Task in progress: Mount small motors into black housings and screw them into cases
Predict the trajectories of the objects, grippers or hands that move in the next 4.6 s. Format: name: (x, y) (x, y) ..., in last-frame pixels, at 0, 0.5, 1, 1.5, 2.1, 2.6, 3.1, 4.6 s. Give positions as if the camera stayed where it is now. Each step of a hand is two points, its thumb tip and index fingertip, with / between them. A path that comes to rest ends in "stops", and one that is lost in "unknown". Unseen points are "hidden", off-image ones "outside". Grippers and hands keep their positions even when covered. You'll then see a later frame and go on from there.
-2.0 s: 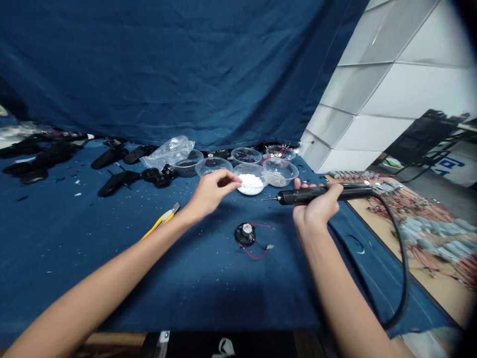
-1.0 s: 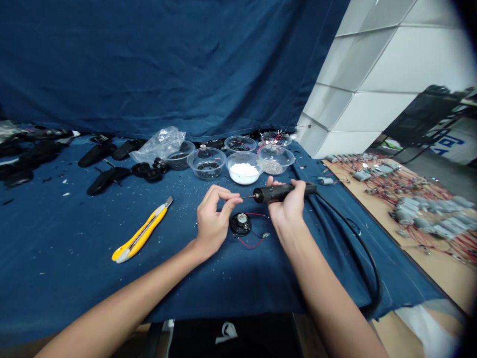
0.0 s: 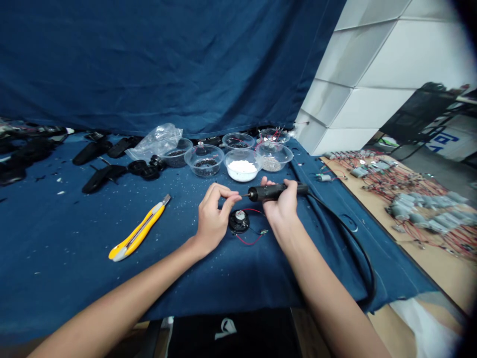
black corded electric screwdriver: (277, 192) (278, 191) (277, 191) (280, 192) (292, 190) (311, 187) (341, 183) (349, 195)
round black housing with wired motor: (239, 221) (239, 221) (239, 221) (239, 221) (240, 221) (236, 204) (245, 211) (243, 209)
left hand: (237, 195)/(236, 198) (236, 196)/(237, 196) (238, 197)/(238, 198) (237, 196)/(236, 198) (232, 226)/(234, 225) (245, 211)/(247, 197) (239, 205)/(249, 197) (239, 205)/(245, 196)
right hand: (284, 180)/(283, 183) (285, 179)/(285, 183) (285, 180)/(284, 183) (286, 180)/(286, 183) (301, 177)/(301, 181) (327, 170)/(320, 177) (364, 171)/(332, 171) (368, 181)/(346, 178)

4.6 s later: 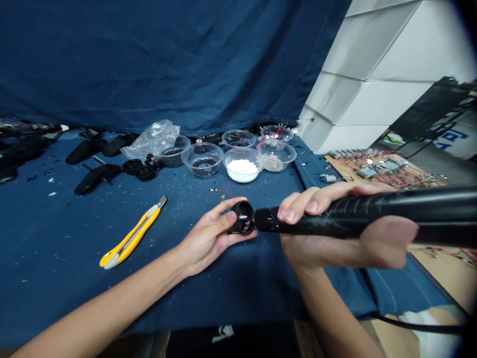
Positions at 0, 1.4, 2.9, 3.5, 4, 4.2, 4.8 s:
black corded electric screwdriver: (373, 215) (357, 182) (299, 194) (298, 193) (299, 194) (301, 194) (354, 189)
round black housing with wired motor: (242, 218) (232, 223) (232, 223) (232, 223) (232, 223) (231, 226) (238, 212)
left hand: (238, 213)/(245, 202) (205, 168)/(205, 167) (250, 213)/(246, 214) (246, 212)/(247, 206) (246, 211)/(245, 205) (228, 233)/(233, 227) (230, 201)/(240, 193)
right hand: (403, 200)/(367, 191) (388, 166)/(358, 172) (315, 174)/(304, 184) (312, 176)/(302, 185) (315, 176)/(306, 186) (318, 176)/(307, 185) (386, 173)/(353, 178)

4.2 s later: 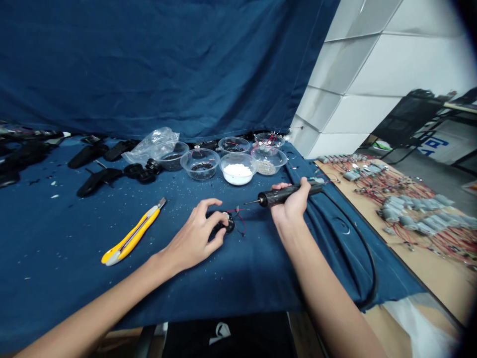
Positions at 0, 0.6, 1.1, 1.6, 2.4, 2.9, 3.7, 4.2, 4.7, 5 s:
black corded electric screwdriver: (289, 194) (331, 187) (341, 189) (347, 201) (353, 180) (320, 186) (285, 192) stops
round black housing with wired motor: (226, 223) (232, 209) (239, 214) (237, 214) (229, 216) (235, 217) (238, 220) (232, 218) (230, 215) (229, 215)
left hand: (224, 229)/(228, 224) (225, 199)/(234, 193) (230, 208)/(238, 200) (232, 211)/(236, 201) (240, 230)/(242, 211) (230, 225)/(237, 218) (236, 227)/(233, 211) (212, 205)/(215, 200) (211, 201)/(210, 201) (212, 203)/(214, 202)
right hand: (304, 177)/(295, 186) (354, 172)/(329, 177) (345, 178)/(322, 176) (347, 190)/(323, 178) (361, 169)/(340, 171) unknown

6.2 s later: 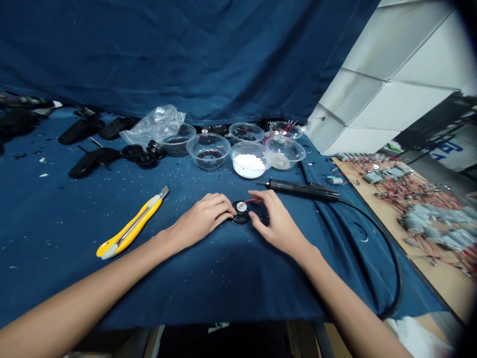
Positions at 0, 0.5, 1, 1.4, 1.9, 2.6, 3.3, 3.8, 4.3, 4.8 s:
left hand: (233, 216)/(236, 215) (232, 217)/(235, 218) (231, 217)/(234, 217) (234, 218)/(235, 210) (246, 232)/(252, 226) (240, 216)/(240, 214) (239, 215)/(240, 211) (239, 215)/(241, 210) (238, 215)/(241, 211) (234, 215)/(241, 213)
right hand: (252, 214)/(248, 194) (266, 225)/(264, 192) (264, 223)/(265, 192) (267, 221)/(261, 213) (253, 228)/(242, 221) (248, 217)/(243, 215) (248, 211)/(249, 211) (249, 211)/(247, 213) (249, 211)/(249, 212) (310, 185)/(299, 196)

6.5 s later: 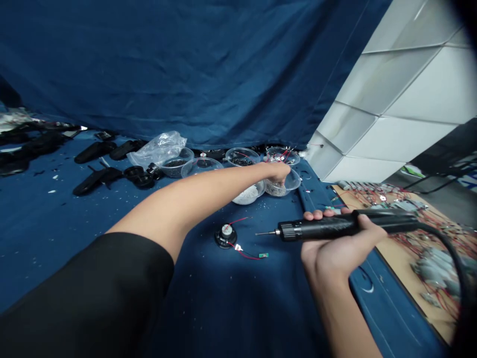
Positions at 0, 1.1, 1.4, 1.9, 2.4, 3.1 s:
black corded electric screwdriver: (344, 226) (276, 225) (277, 225) (283, 224) (294, 223) (290, 225)
right hand: (360, 217)/(346, 214) (292, 211)/(286, 214) (293, 212)/(287, 216) (297, 213)/(292, 217) (311, 213)/(303, 217) (307, 214)/(299, 217)

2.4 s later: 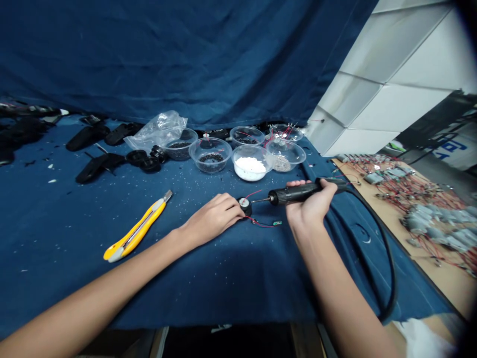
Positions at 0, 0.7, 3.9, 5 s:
black corded electric screwdriver: (306, 190) (303, 192) (297, 192) (300, 194)
left hand: (242, 219)/(244, 217) (242, 217)/(244, 216) (241, 214)/(241, 214) (178, 171)/(179, 169)
right hand: (322, 179)/(315, 183) (319, 180)/(311, 184) (289, 191)/(298, 184) (257, 206)/(262, 203)

